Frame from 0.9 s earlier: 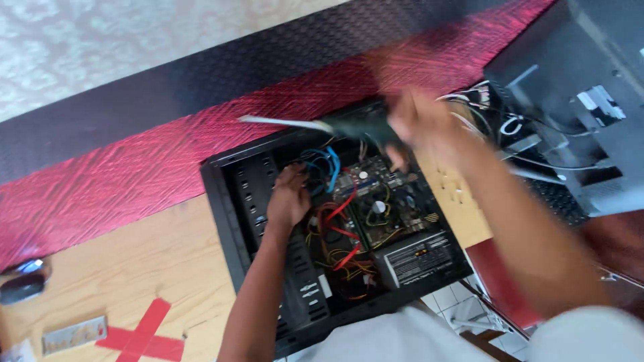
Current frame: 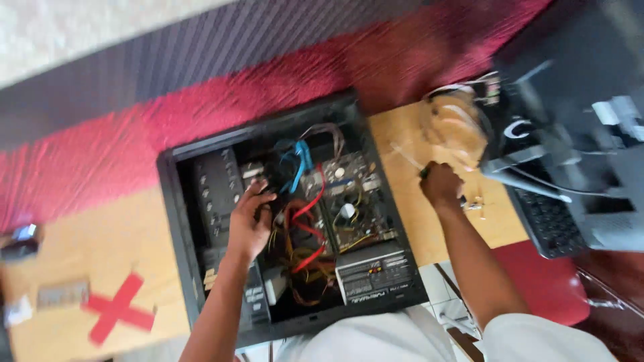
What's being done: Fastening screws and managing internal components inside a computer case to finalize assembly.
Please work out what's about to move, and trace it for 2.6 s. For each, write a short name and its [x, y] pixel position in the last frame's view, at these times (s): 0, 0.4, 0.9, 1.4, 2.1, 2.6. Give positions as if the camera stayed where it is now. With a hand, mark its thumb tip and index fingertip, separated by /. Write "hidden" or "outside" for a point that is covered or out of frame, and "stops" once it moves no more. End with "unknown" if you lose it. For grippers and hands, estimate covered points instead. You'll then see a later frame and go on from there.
green-handled screwdriver: [424, 172] [449, 163] [368, 268] [339, 301] [346, 301] [267, 228]
small metal screw: hidden hidden hidden [268, 291] [286, 290] [212, 209]
left hand: [264, 213]/[276, 202] [313, 294]/[325, 286] [342, 303]/[339, 291] [257, 303]/[261, 289] [276, 287]/[282, 279] [228, 211]/[223, 194]
right hand: [428, 178]/[429, 175] [435, 172]/[440, 182] [350, 288]/[353, 293] [347, 323]/[337, 290] [349, 325]/[337, 287] [285, 250]/[274, 218]

